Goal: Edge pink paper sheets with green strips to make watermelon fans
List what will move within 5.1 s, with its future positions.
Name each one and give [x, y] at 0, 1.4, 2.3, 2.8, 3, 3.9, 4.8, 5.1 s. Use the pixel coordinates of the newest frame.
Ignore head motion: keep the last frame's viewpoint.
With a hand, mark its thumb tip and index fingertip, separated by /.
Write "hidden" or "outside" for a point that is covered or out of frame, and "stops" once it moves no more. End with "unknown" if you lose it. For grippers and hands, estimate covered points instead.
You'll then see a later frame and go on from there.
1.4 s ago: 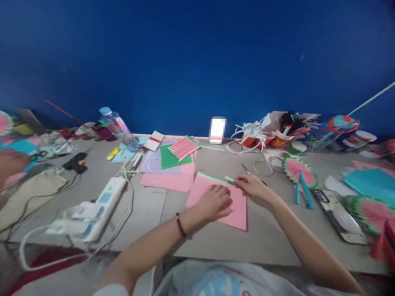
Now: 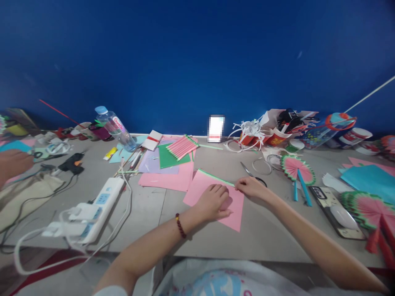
pink paper sheet: [215, 202] [215, 202] [215, 202] [215, 202] [215, 202] [215, 202] [221, 210] [215, 209]
left hand: [232, 214]/[230, 197] [231, 213]/[230, 194] [231, 213]/[230, 195] [232, 213]/[231, 193] [232, 213]/[231, 194] [231, 213]/[230, 194] [232, 206]/[228, 198] [225, 197]/[224, 179]
right hand: [238, 186]/[236, 191] [245, 188]/[251, 195] [245, 189]/[252, 194] [238, 191]/[231, 186] [237, 192]/[229, 185] [255, 203]/[247, 195] [244, 183]/[238, 181] [237, 181]/[229, 178]

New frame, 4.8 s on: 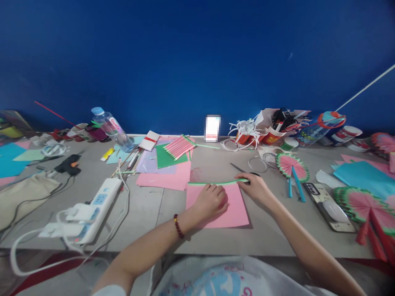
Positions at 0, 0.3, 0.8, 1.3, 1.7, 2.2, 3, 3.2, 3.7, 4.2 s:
pink paper sheet: [217, 207] [211, 206] [221, 215] [221, 212] [219, 212] [216, 212] [214, 210] [214, 211] [209, 211] [214, 212]
green paper strip: [215, 183] [216, 183] [203, 204] [202, 201] [200, 203] [196, 204] [194, 200] [194, 201] [193, 198] [193, 203]
black-handled scissors: [246, 173] [246, 173] [246, 173] [246, 173] [246, 173] [246, 173] [250, 176] [249, 178] [239, 184] [244, 177]
left hand: [228, 204]/[225, 196] [221, 195]/[221, 177] [223, 179]/[210, 184] [219, 175]/[215, 182] [219, 177]/[217, 182] [219, 176]/[215, 184] [217, 174]/[214, 177] [217, 174]/[215, 176] [213, 172]/[211, 176] [215, 174]/[208, 179]
right hand: [240, 182]/[235, 179] [233, 179]/[226, 176] [223, 174]/[216, 170] [216, 171]/[216, 174] [217, 172]/[218, 171] [217, 171]/[217, 172] [253, 181]/[255, 181] [252, 182]/[254, 183] [240, 190]/[242, 190] [247, 184]/[241, 185]

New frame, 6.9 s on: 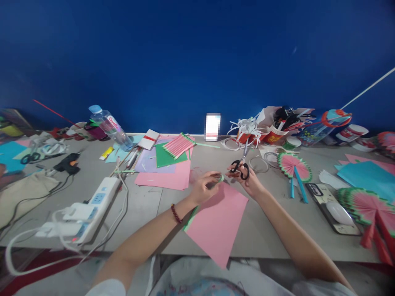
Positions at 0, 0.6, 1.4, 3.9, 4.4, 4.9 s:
pink paper sheet: [219, 220] [219, 222] [219, 217] hidden hidden [187, 197]
green paper strip: [197, 210] [197, 210] [198, 205] hidden hidden [208, 171]
black-handled scissors: [242, 163] [236, 168] [239, 167] [227, 185] [231, 183] [231, 186]
right hand: [240, 167]/[235, 167] [233, 174]/[229, 173] [240, 172]/[236, 174] [232, 189]/[230, 193] [234, 187]/[233, 189] [234, 189]/[233, 191]

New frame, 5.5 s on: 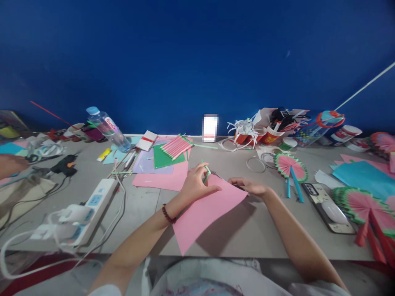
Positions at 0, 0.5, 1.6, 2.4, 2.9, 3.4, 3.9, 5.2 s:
green paper strip: [207, 174] [210, 174] [209, 174] [189, 197] [188, 198] [212, 171] stops
black-handled scissors: [232, 183] [229, 185] [228, 186] [229, 183] [227, 184] [226, 184] stops
left hand: [221, 190]/[206, 180] [212, 176]/[210, 176] stops
right hand: [236, 189]/[231, 191] [231, 191]/[233, 191] [231, 191]/[232, 192] [233, 189]/[232, 188] [227, 189]/[229, 189] [224, 189]/[227, 189] stops

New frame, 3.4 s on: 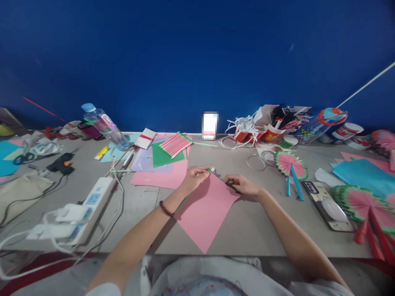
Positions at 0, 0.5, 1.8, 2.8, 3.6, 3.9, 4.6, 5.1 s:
left hand: [212, 173]/[211, 177] [212, 173]/[211, 178] [212, 174]/[207, 182] stops

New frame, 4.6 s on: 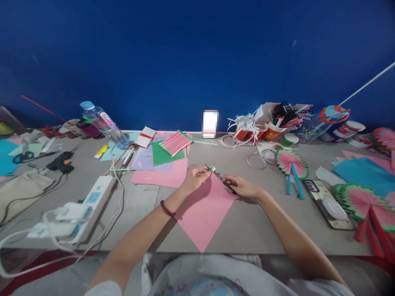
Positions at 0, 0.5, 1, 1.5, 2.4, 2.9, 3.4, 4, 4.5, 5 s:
pink paper sheet: [206, 209] [206, 209] [204, 209] [204, 208] [204, 208] [206, 207] [206, 202] [211, 197] [214, 192] [220, 198]
green paper strip: [212, 169] [212, 169] [212, 168] [211, 168] [213, 166] [209, 168] [207, 166] [193, 192] [195, 189] [200, 195]
black-handled scissors: [223, 181] [223, 181] [222, 181] [223, 180] [223, 176] [229, 168] [230, 167] [228, 167] [223, 162] [223, 162]
left hand: [214, 172]/[206, 182] [214, 172]/[207, 182] [213, 172]/[205, 182] [212, 172]/[205, 181] [212, 173]/[206, 182] [209, 170]/[211, 170] [208, 168]/[207, 175] [202, 165]/[199, 169] [198, 162]/[199, 164] [199, 160]/[194, 155]
right hand: [222, 186]/[225, 188] [222, 186]/[225, 188] [222, 186]/[226, 188] [222, 185]/[225, 188] [223, 181]/[225, 184] [229, 175]/[230, 176] [231, 173]/[236, 171] [226, 172]/[225, 168] [229, 168]/[229, 170] [220, 169]/[217, 167]

